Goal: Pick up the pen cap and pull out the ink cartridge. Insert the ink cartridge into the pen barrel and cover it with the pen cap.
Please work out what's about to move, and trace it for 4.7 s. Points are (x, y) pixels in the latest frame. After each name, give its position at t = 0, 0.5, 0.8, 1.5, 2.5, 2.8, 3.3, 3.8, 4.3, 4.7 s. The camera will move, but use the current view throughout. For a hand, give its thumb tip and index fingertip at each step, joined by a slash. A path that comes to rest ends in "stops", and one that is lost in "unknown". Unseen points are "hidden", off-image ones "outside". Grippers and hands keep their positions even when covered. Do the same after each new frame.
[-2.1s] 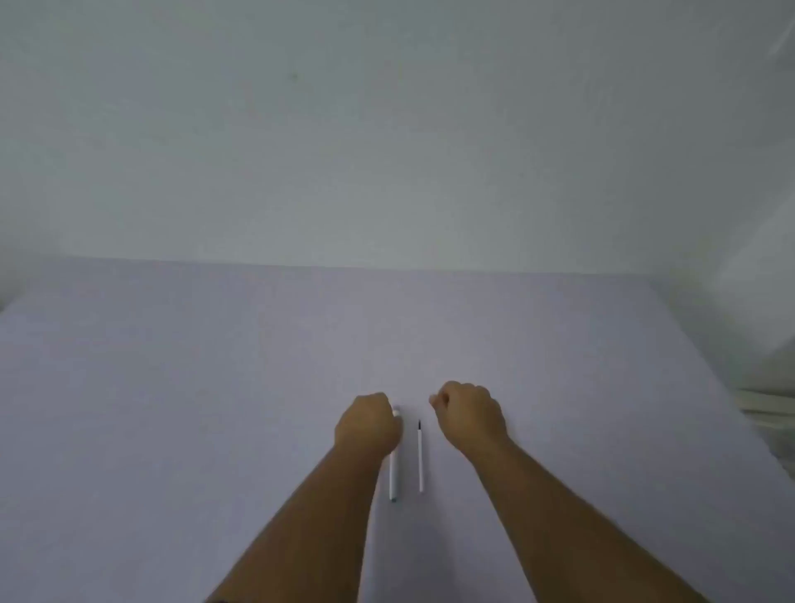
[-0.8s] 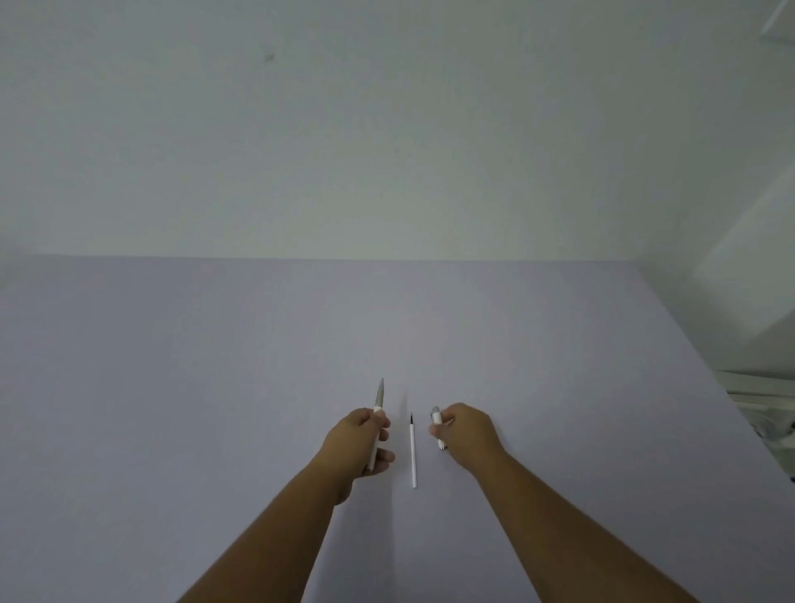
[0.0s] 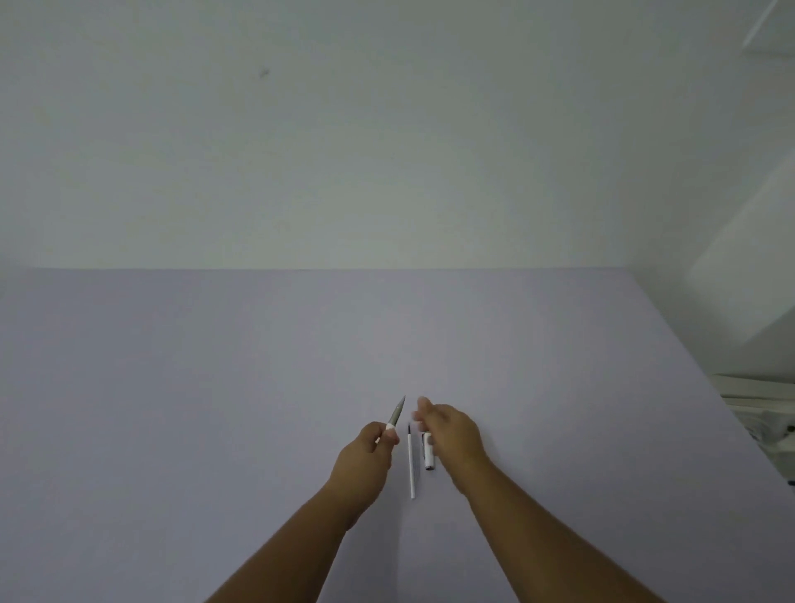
white pen barrel: (383, 439) (401, 431) (403, 431) (401, 430) (403, 436) (407, 432) (406, 429) (391, 429) (386, 440) (393, 442)
silver pen tip section: (397, 410) (420, 404) (415, 412) (415, 411) (419, 414) (424, 412) (437, 394) (457, 378) (441, 445) (439, 453)
clear cartridge with blue ink: hidden hidden hidden hidden hidden hidden (418, 413) (408, 405) (403, 419) (411, 419)
left hand: (387, 424)/(398, 440) (404, 416)/(414, 448) (403, 417)/(414, 450) (402, 414)/(409, 446) (406, 417)/(412, 448) (409, 416)/(417, 445) (411, 413)/(419, 431) (395, 418)/(408, 420) (392, 430)/(405, 437) (400, 429)/(413, 436)
right hand: (419, 399)/(413, 424) (406, 397)/(401, 406) (415, 403)/(410, 403) (406, 394)/(408, 407) (414, 395)/(413, 398) (418, 395)/(417, 394) (430, 394)/(428, 377) (449, 381)/(451, 371) (448, 452)/(448, 450) (441, 424)/(434, 418)

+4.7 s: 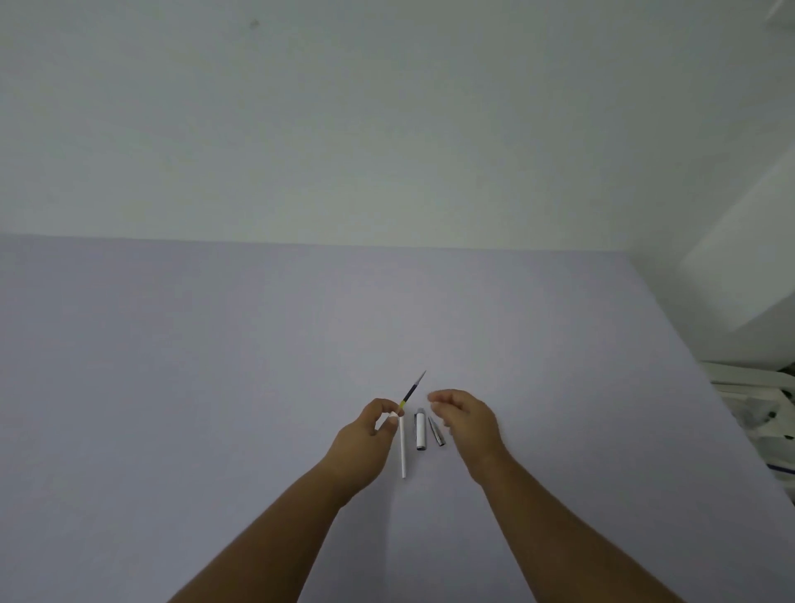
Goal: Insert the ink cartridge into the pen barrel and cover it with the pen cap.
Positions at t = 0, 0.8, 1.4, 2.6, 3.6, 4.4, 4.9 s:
white pen barrel: (386, 421) (372, 427) (358, 420) (375, 430) (372, 434) (392, 431) (397, 433)
silver pen tip section: (436, 431) (436, 431) (436, 431) (436, 431) hidden (427, 373) (423, 388)
white ink cartridge: (402, 443) (402, 443) (400, 442) (413, 395) (384, 415) (403, 414) (406, 419)
clear cartridge with blue ink: (405, 399) (444, 427) hidden (439, 430) stops
left hand: (393, 409)/(406, 416) (374, 421)/(384, 426) (360, 414)/(364, 413) (377, 426)/(383, 419) (374, 431)/(388, 413) (391, 428)/(403, 409) (398, 428)/(409, 409)
right hand: (434, 404)/(427, 398) (436, 418)/(442, 420) (396, 410)/(405, 412) (432, 379)/(423, 395) (442, 432)/(442, 436) (427, 373)/(424, 374) (419, 390)/(417, 391)

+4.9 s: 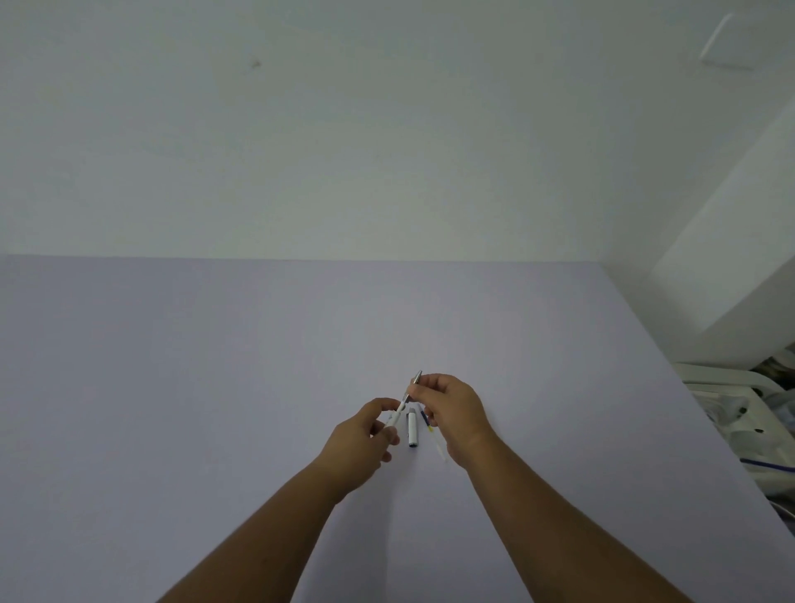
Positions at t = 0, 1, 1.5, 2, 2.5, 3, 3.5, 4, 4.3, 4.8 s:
white pen barrel: (391, 426) (403, 420) (402, 420) (402, 419) (402, 419) (401, 419) (400, 421) (367, 440) (368, 438) (375, 438)
white pen cap with clip: (412, 428) (412, 428) (412, 428) (412, 428) (412, 428) (412, 428) (412, 428) (412, 428) (408, 419) (409, 361)
silver pen tip section: (414, 384) (424, 389) (421, 393) (424, 393) (422, 396) (421, 393) (421, 397) (379, 397) (377, 395) (391, 396)
left hand: (392, 421)/(401, 404) (404, 417)/(407, 420) (403, 419)/(403, 423) (405, 420)/(403, 422) (404, 422)/(403, 424) (404, 420)/(403, 421) (402, 422)/(402, 423) (380, 431)/(380, 419) (375, 425)/(382, 418) (383, 424)/(390, 419)
right hand: (410, 386)/(408, 387) (412, 383)/(415, 399) (410, 384)/(406, 390) (406, 385)/(416, 402) (406, 385)/(409, 400) (405, 382)/(413, 402) (410, 388)/(408, 398) (420, 406)/(417, 419) (411, 413)/(415, 410) (409, 355)/(404, 358)

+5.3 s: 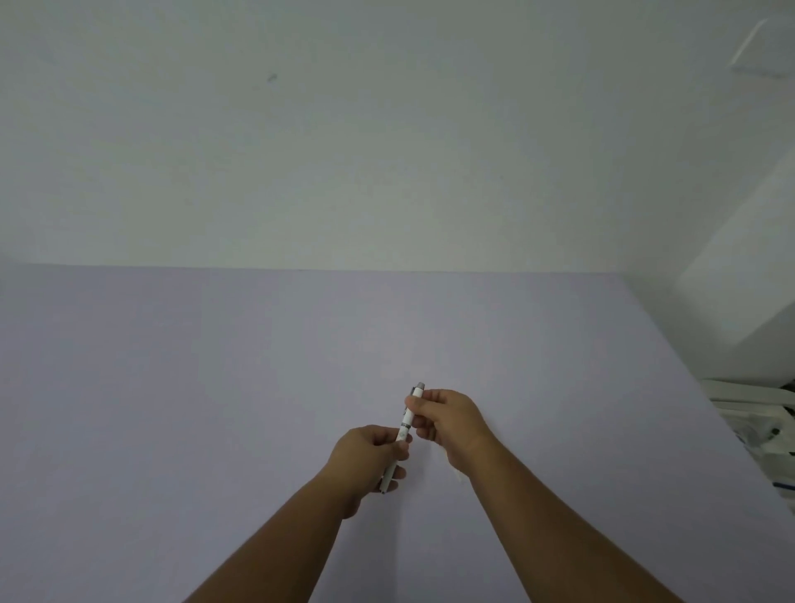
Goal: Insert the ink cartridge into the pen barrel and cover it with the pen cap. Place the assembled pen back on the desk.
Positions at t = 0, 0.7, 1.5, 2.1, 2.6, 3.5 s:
white pen cap with clip: (414, 404) (406, 397) (403, 420) stops
clear cartridge with blue ink: (447, 451) (447, 451) (428, 450) stops
left hand: (402, 442)/(410, 440) (398, 431)/(404, 427) (409, 447)/(401, 444) (407, 442)/(400, 443) (409, 448)/(401, 449) (405, 448)/(395, 449)
right hand: (406, 399)/(404, 405) (414, 390)/(417, 398) (436, 451)/(433, 455) (429, 452)/(428, 455) stops

